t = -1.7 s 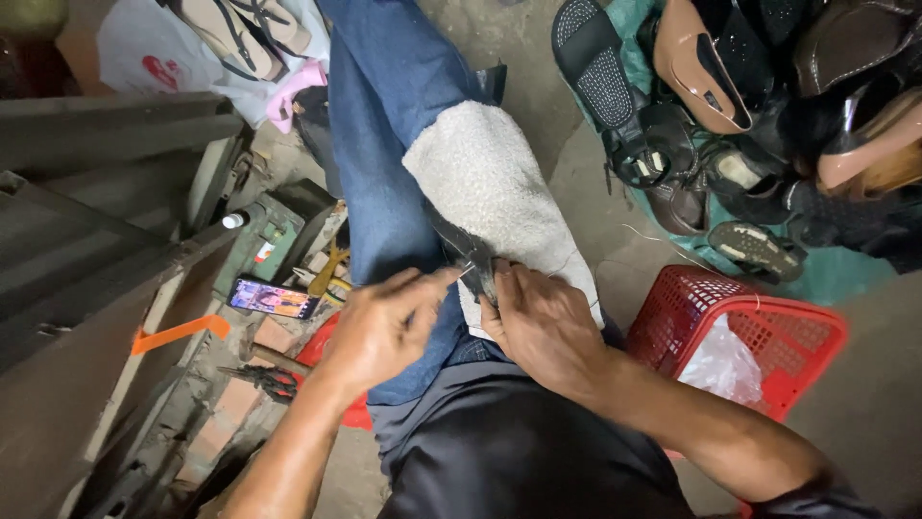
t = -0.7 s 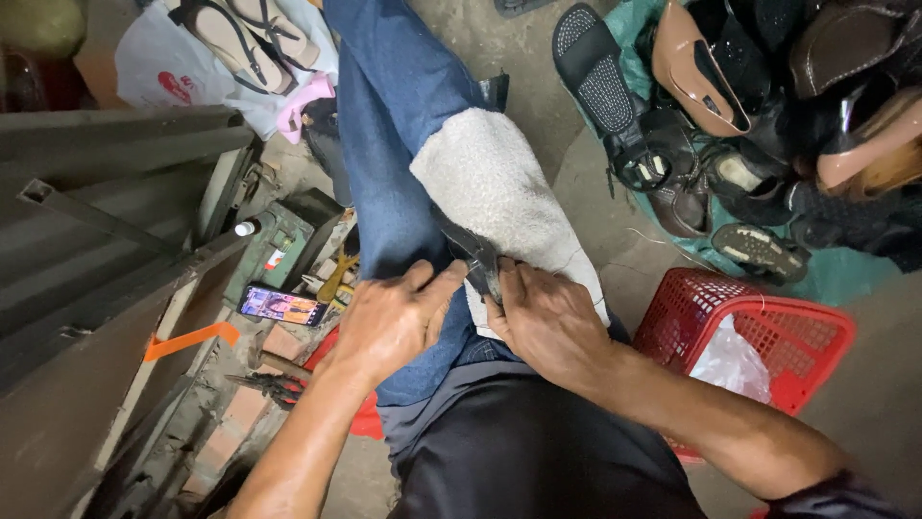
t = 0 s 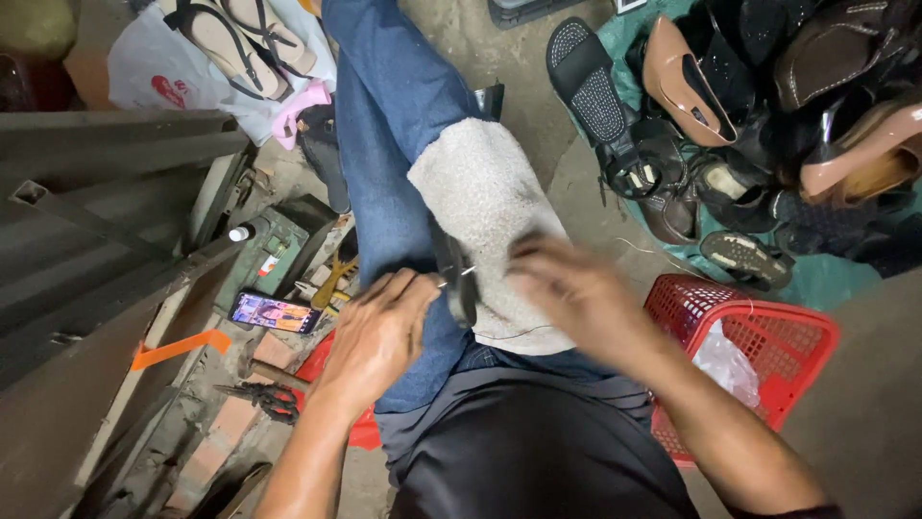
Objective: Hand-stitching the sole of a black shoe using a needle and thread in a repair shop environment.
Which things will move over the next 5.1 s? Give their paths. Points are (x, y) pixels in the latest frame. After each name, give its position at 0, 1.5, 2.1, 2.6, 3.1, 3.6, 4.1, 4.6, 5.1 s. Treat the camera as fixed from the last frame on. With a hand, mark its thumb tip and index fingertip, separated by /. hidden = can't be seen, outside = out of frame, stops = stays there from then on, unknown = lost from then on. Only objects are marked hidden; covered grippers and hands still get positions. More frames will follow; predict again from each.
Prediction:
black shoe sole: (457, 271) (457, 271) (457, 271) (475, 253) stops
stitching awl needle: (444, 283) (371, 308) (382, 322) (461, 317) (471, 277) (327, 352) (465, 299) (512, 302) (507, 297)
white thread: (470, 270) (406, 296) (414, 295) (481, 284) (488, 259) (410, 308) (478, 281) (607, 235) (394, 309)
left hand: (427, 294)/(443, 297) (392, 320)/(366, 337) (402, 319)/(404, 335) (489, 316)/(492, 319) (475, 267)/(479, 266) (345, 348)/(347, 370) (468, 305)/(480, 295) (488, 308)/(503, 276) (501, 303)/(511, 276)
right hand: (516, 282)/(508, 271) (469, 286)/(457, 272) (546, 379)/(519, 381) (495, 304)/(515, 271) (499, 299)/(527, 293) (489, 310)/(515, 298) (491, 302)/(525, 302) (677, 218)/(669, 246) (503, 308)/(540, 308)

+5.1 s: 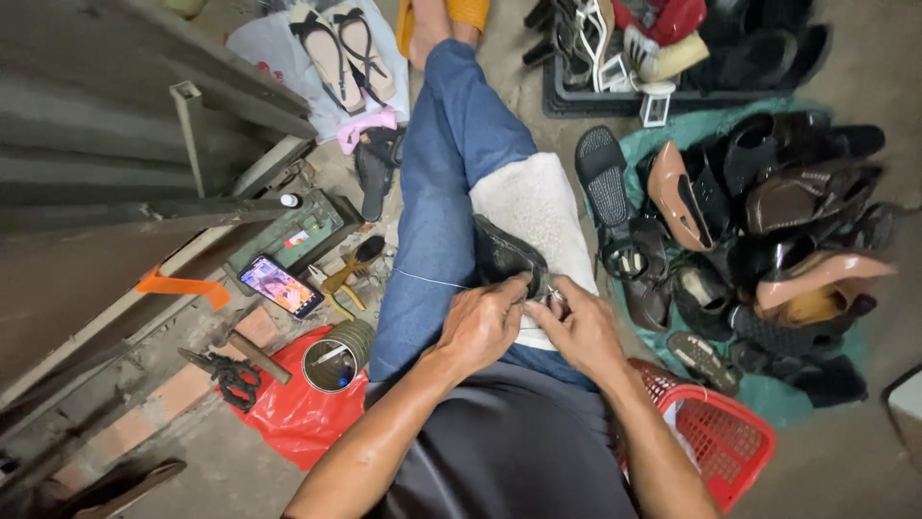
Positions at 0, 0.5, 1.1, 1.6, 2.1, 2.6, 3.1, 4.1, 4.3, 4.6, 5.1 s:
black shoe sole: (509, 257) (528, 253) (654, 313) (583, 257) (589, 264) (591, 262) (541, 257) (524, 254) (533, 247) (545, 239) (540, 234)
stitching awl needle: (524, 300) (542, 336) (579, 408) (569, 373) (566, 384) (558, 381) (399, 314) (595, 270) (603, 265) (606, 259) (525, 267)
white thread: (429, 281) (463, 271) (463, 271) (463, 271) (463, 271) (463, 271) (463, 271) (463, 271) (463, 271) (463, 271) hidden
left hand: (519, 303)/(531, 284) (532, 336)/(551, 307) (561, 390)/(587, 371) (545, 371)/(568, 351) (544, 392)/(557, 370) (540, 387)/(553, 361) (394, 356)/(400, 318) (551, 305)/(584, 274) (552, 303)/(589, 271) (557, 298)/(595, 265) (488, 291)/(517, 268)
right hand: (523, 304)/(552, 312) (591, 295)/(587, 293) (737, 401)/(724, 377) (657, 309)/(652, 332) (658, 312)/(642, 317) (666, 312)/(656, 326) (612, 288)/(607, 309) (603, 285)/(594, 299) (605, 284)/(603, 305) (606, 282)/(593, 281) (530, 282)/(549, 285)

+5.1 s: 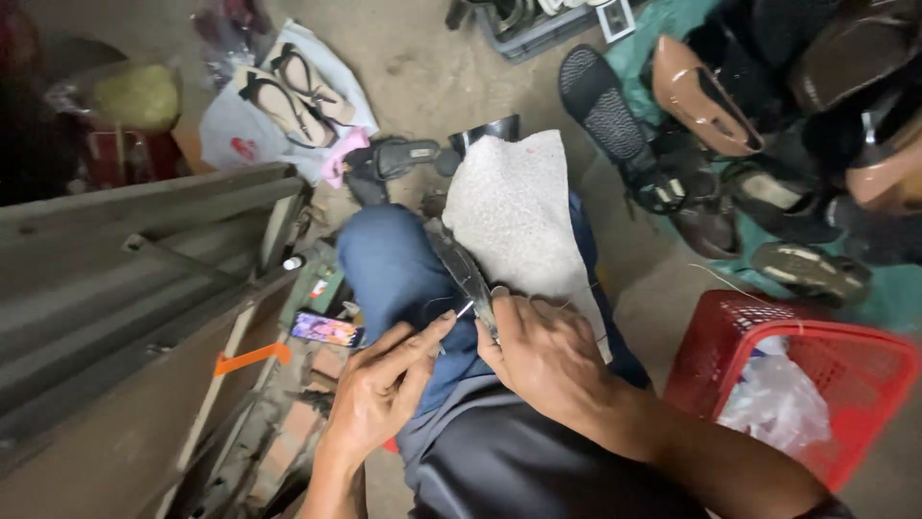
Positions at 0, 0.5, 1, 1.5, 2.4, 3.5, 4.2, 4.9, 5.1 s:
black shoe sole: (462, 274) (461, 266) (457, 267) (477, 249) (452, 272) (425, 305) stops
stitching awl needle: (461, 311) (462, 291) (455, 292) hidden hidden (402, 335) (401, 331) (406, 330) (375, 340)
white thread: hidden hidden hidden hidden hidden (444, 307) (410, 323) (412, 330) (399, 328)
left hand: (426, 350)/(449, 317) (427, 324)/(463, 299) (427, 317)/(463, 299) (454, 328)/(487, 277) (422, 331)/(455, 298) (398, 349)/(408, 332) (397, 335)/(406, 340) (409, 342)/(408, 337) (397, 351)/(367, 369)
right hand: (477, 319)/(501, 314) (477, 306)/(496, 286) (477, 308)/(500, 290) (506, 297)/(530, 273) (472, 317)/(500, 313) (444, 359)/(445, 318) (459, 356)/(453, 358) (443, 338)/(415, 305) (438, 331)/(420, 307)

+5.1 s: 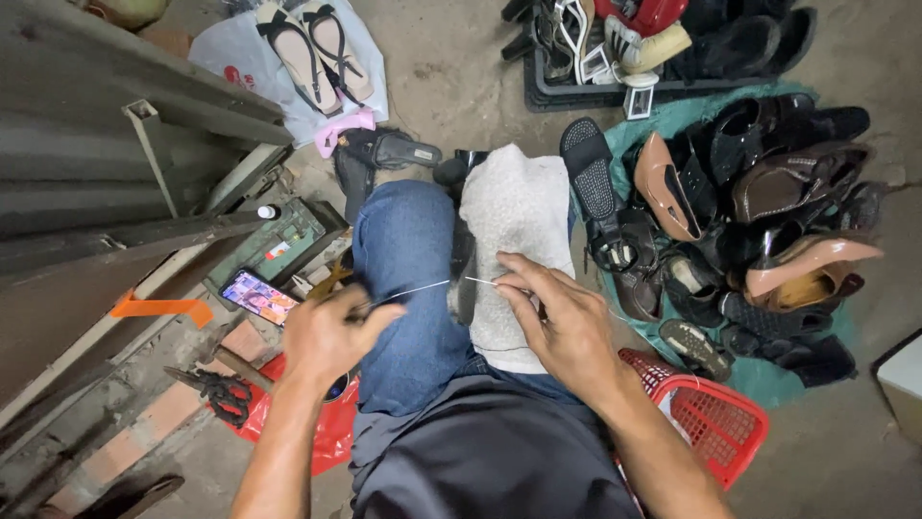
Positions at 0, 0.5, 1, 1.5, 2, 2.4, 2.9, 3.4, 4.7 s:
black shoe sole: (462, 271) (462, 271) (462, 271) (462, 271) (481, 269) (478, 268) (469, 271) (467, 266) (506, 273)
stitching awl needle: (382, 300) (423, 309) (438, 291) (444, 297) (429, 314) (301, 329) (464, 308) (455, 310) (484, 271)
white thread: (429, 287) (465, 281) (472, 270) (474, 273) (483, 270) (414, 284) (600, 257) (393, 274) (393, 274)
left hand: (405, 316)/(361, 329) (436, 313)/(415, 339) (450, 299)/(458, 276) (443, 295)/(433, 332) (451, 324)/(453, 324) (302, 331)/(306, 346) (456, 311)/(462, 275) (466, 305)/(480, 286) (459, 305)/(477, 272)
right hand: (501, 287)/(495, 258) (577, 292)/(577, 252) (541, 298)/(536, 270) (477, 327)/(493, 264) (495, 315)/(512, 260) (497, 316)/(508, 276) (642, 275)/(630, 279) (499, 281)/(505, 278) (553, 292)/(568, 309)

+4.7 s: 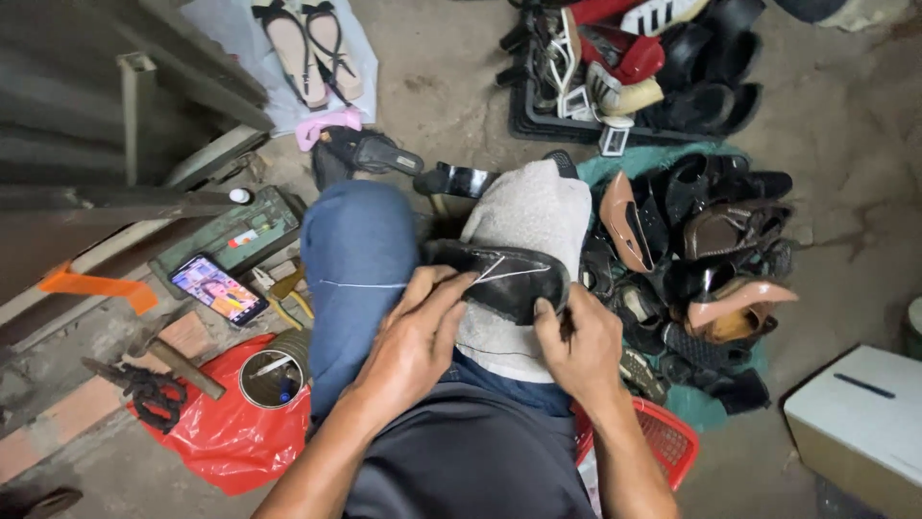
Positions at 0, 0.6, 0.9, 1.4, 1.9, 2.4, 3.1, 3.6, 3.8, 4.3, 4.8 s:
black shoe sole: (497, 280) (502, 274) (503, 273) (494, 267) (486, 264) (503, 255) (527, 252) (527, 254) (524, 259) (541, 264) (557, 270)
stitching awl needle: (486, 272) (553, 272) (557, 271) (537, 264) hidden hidden hidden hidden hidden hidden hidden
left hand: (459, 304)/(478, 273) (522, 301)/(545, 284) (522, 297)/(548, 279) (498, 281)/(532, 268) (484, 280)/(502, 268) (480, 281)/(517, 257) (482, 276)/(509, 252) (476, 286)/(496, 282) (469, 302)/(500, 304) (506, 310)/(512, 308) (478, 315)/(501, 314)
right hand: (542, 301)/(552, 319) (554, 295)/(556, 296) (556, 291)/(559, 296) (528, 288)/(546, 303) (504, 280)/(521, 284) (512, 283)/(536, 268) (520, 279)/(547, 268) (520, 288)/(539, 274) (513, 295)/(540, 283) (525, 304)/(544, 283) (534, 303)/(570, 287)

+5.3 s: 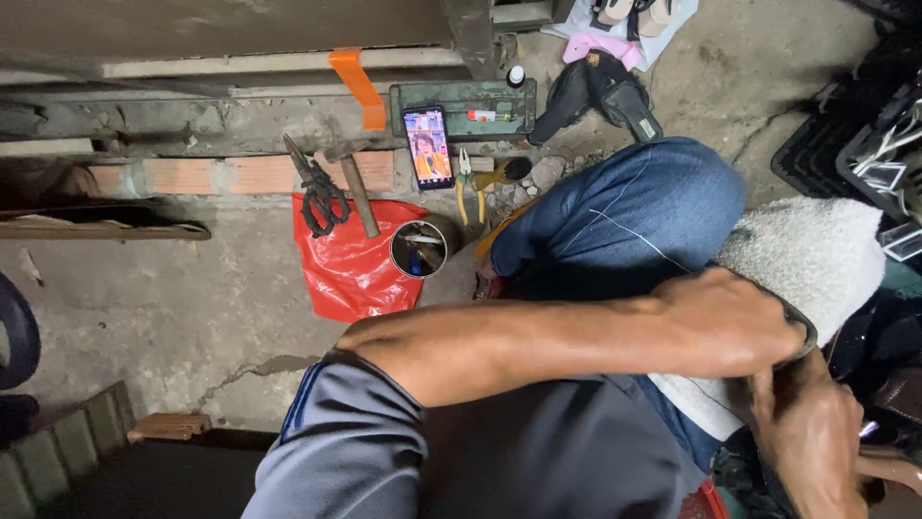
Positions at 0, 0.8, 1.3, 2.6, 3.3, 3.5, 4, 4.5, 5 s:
black shoe sole: (797, 329) (747, 319) (758, 315) (758, 315) (735, 309) (724, 308) (729, 299) (722, 299) (737, 306)
stitching awl needle: hidden hidden (765, 307) (656, 278) (707, 330) (708, 311) (732, 347) (611, 245) (747, 373)
white thread: (637, 236) (689, 275) (722, 299) (660, 274) (689, 301) (689, 294) (729, 311) (644, 257) (621, 270)
left hand: (771, 342)/(741, 362) (720, 320)/(730, 314) (759, 307)/(733, 314) (669, 295)/(628, 295) (718, 339)/(697, 353) (725, 314)/(685, 322) (742, 361)/(749, 365) (624, 262)/(645, 226) (741, 357)/(780, 354)
right hand: (756, 362)/(793, 365) (775, 358)/(766, 334) (770, 341)/(774, 326) (808, 388)/(782, 368) (706, 348)/(773, 307) (699, 346)/(762, 304) (746, 347)/(789, 319) (732, 342)/(767, 313) (743, 356)/(766, 336)

